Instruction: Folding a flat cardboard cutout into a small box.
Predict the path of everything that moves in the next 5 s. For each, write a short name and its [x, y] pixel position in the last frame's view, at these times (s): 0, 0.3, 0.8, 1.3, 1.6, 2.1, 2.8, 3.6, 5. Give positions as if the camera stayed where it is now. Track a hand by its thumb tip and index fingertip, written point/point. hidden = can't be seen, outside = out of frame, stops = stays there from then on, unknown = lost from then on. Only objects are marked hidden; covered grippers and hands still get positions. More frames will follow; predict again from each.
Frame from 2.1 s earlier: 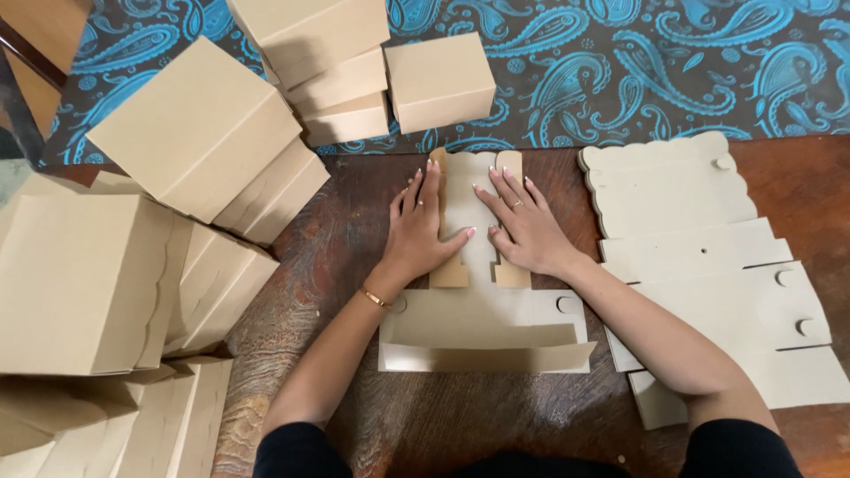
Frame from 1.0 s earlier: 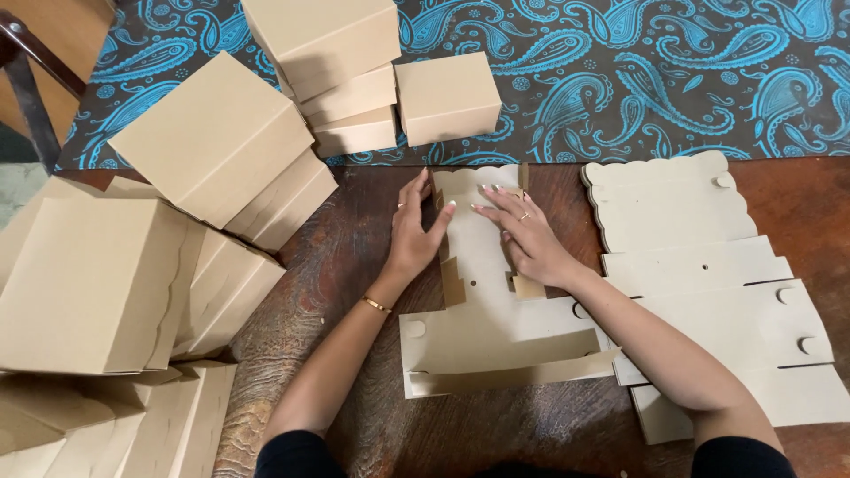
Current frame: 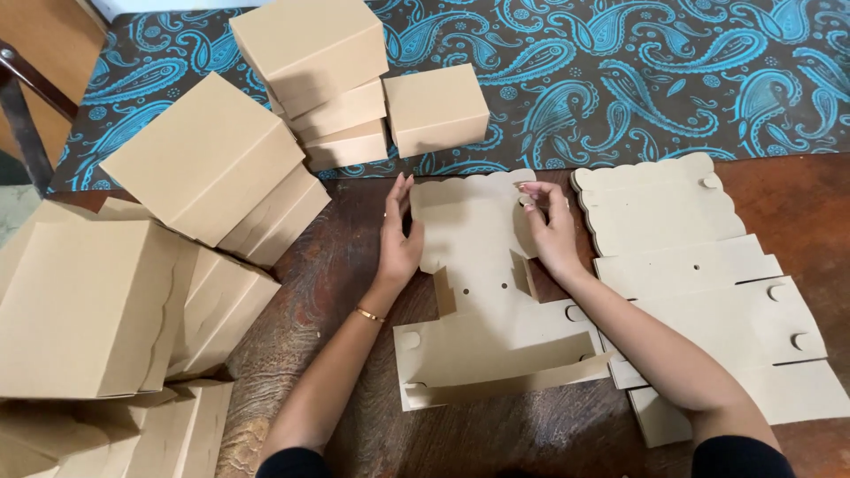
left hand: [415, 222]/[401, 173] [412, 212]/[403, 185] [409, 211]/[410, 181] [406, 216]/[396, 176] [417, 205]/[402, 179] [408, 203]/[406, 181] [414, 206]/[418, 178] [421, 221]/[417, 176] [434, 215]/[444, 199]
right hand: [527, 207]/[527, 187] [515, 214]/[522, 178] [509, 218]/[520, 181] [512, 215]/[526, 175] [522, 214]/[530, 176] [526, 209]/[540, 176] [531, 214]/[520, 174] [521, 207]/[519, 182] [510, 209]/[511, 187]

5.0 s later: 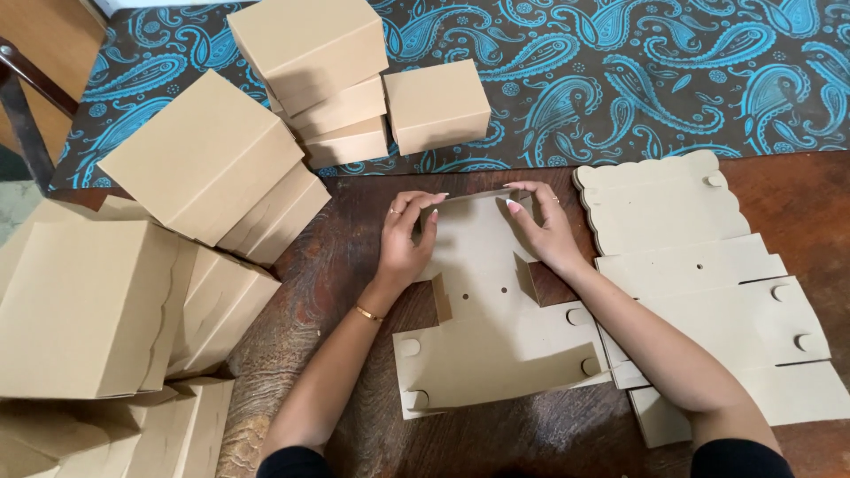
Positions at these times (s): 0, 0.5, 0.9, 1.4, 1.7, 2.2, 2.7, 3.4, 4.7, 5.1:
scalloped cardboard box cutout: [486, 292] [486, 292] [487, 293] [482, 266] [470, 226] [447, 209] [444, 206] [436, 184] [434, 180] [443, 184]
left hand: [434, 213]/[443, 197] [434, 214]/[445, 200] [433, 213]/[441, 196] [530, 175]/[520, 121] [501, 147]/[485, 105] [481, 149]/[480, 109] [485, 153]/[490, 114] [465, 177]/[515, 111] [483, 159]/[509, 122] [513, 166]/[512, 119]
right hand: [510, 207]/[511, 185] [511, 207]/[511, 186] [508, 209]/[510, 185] [527, 167]/[559, 98] [516, 162]/[554, 76] [530, 145]/[539, 145] [515, 151]/[523, 156] [516, 143]/[527, 131] [507, 153]/[526, 143] [519, 147]/[562, 126]

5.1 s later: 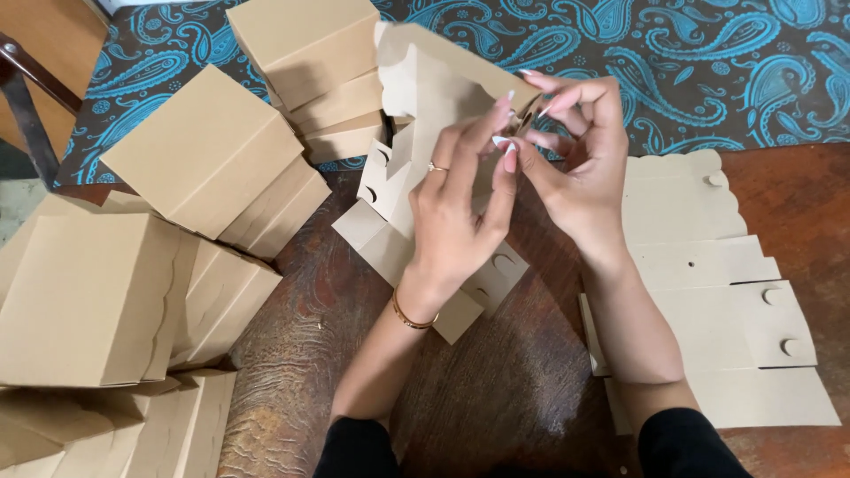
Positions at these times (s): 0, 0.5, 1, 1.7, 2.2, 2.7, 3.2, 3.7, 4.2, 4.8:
scalloped cardboard box cutout: [438, 173] [468, 175] [492, 184] [512, 186] [508, 195] [501, 201] [522, 183] stops
left hand: [508, 155]/[505, 107] [430, 127]/[433, 85] [383, 130]/[396, 83] [433, 130]/[416, 164] [463, 140]/[446, 165] [474, 149]/[447, 184] [495, 161]/[474, 168] [490, 164]/[472, 176] [507, 174]/[496, 182] [507, 172]/[488, 185]
right hand: [514, 136]/[556, 113] [543, 122]/[608, 79] [626, 99]/[646, 50] [604, 56]/[643, 48] [502, 163]/[505, 185] [502, 164]/[523, 186] [514, 162]/[531, 190] [518, 174]/[523, 207] [547, 164]/[542, 186] [538, 162]/[516, 177]

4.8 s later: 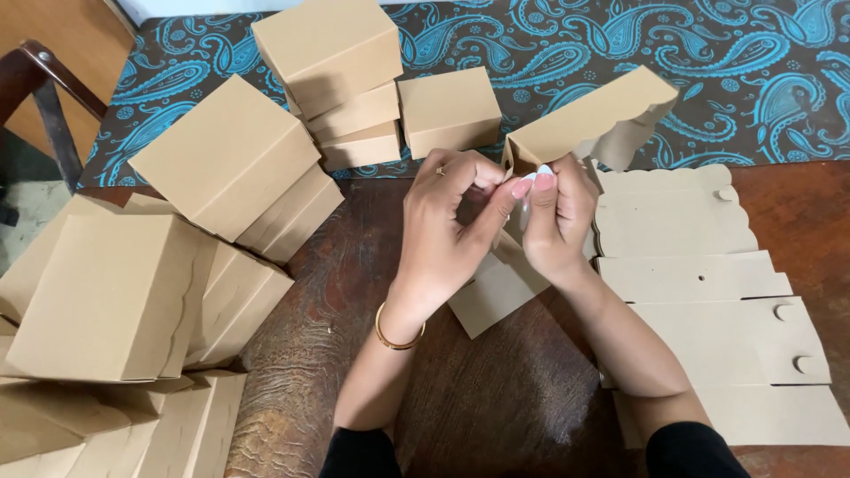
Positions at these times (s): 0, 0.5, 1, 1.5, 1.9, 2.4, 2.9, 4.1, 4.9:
scalloped cardboard box cutout: [538, 190] [535, 189] [535, 188] [534, 188] [504, 197] [444, 195] [443, 190] [483, 190] [488, 155]
left hand: [520, 182]/[501, 194] [538, 184]/[492, 179] [527, 174]/[488, 161] [525, 176]/[485, 171] [461, 147]/[436, 149] [338, 125]/[336, 78] [319, 130]/[318, 79] [415, 176]/[300, 68] [470, 197]/[375, 76]
right hand: [549, 172]/[527, 188] [543, 176]/[536, 183] [531, 157]/[535, 173] [514, 168]/[531, 168] [532, 157]/[511, 128] [611, 121]/[605, 105] [520, 189]/[539, 108] [537, 191]/[536, 156] [570, 136]/[609, 52]

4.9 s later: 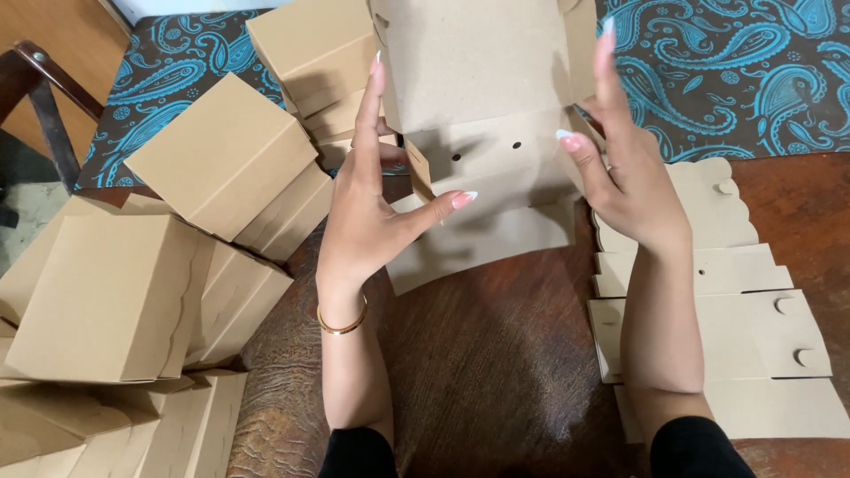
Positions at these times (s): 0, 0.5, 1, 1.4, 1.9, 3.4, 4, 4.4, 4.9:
scalloped cardboard box cutout: [487, 150] [503, 146] [500, 139] [500, 134] [503, 134] [499, 172] [499, 172] [494, 175] [491, 175]
left hand: [469, 193]/[372, 71] [504, 206]/[420, 81] [490, 180]/[433, 86] [475, 177]/[443, 106] [464, 166]/[446, 121] [454, 164]/[440, 179] [457, 173]/[446, 177] stops
right hand: [570, 130]/[608, 45] [546, 139]/[578, 64] [554, 132]/[564, 93] [561, 128]/[567, 104] [563, 129]/[565, 111] [542, 149]/[545, 145] [539, 158]/[543, 154] [538, 160]/[539, 151] [537, 160]/[536, 149]

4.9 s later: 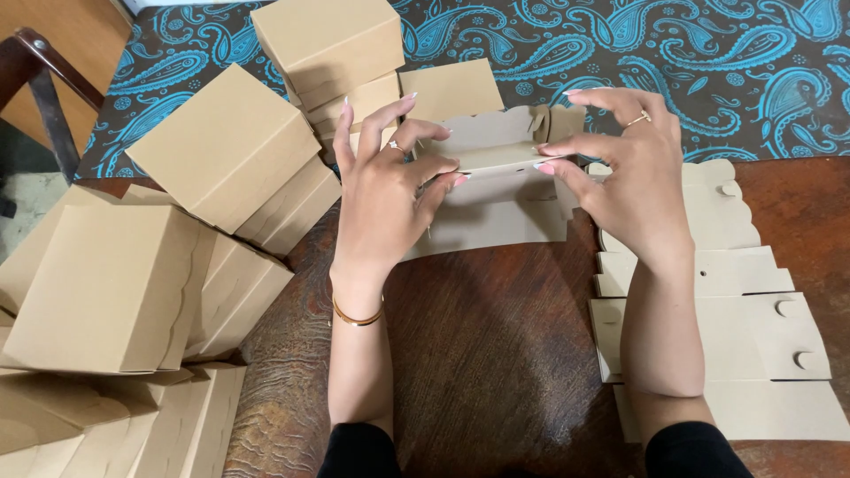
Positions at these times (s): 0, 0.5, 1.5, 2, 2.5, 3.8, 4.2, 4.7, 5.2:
scalloped cardboard box cutout: [497, 174] [488, 156] [482, 150] [477, 150] [470, 153] [464, 159] [468, 154] [465, 150] [469, 146]
left hand: [461, 173]/[454, 176] [461, 155]/[451, 137] [446, 200]/[430, 172] [454, 201]/[434, 170] [467, 195]/[455, 165] [472, 139]/[472, 143] [490, 149]/[485, 136] [506, 158]/[497, 134] [510, 153]/[503, 123]
right hand: [543, 160]/[543, 149] [526, 126]/[529, 115] [539, 125]/[548, 138] [523, 149]/[523, 150] [516, 160]/[521, 139] [542, 144]/[552, 148] [536, 121]/[539, 139] [522, 128]/[529, 138] [528, 123]/[530, 137]

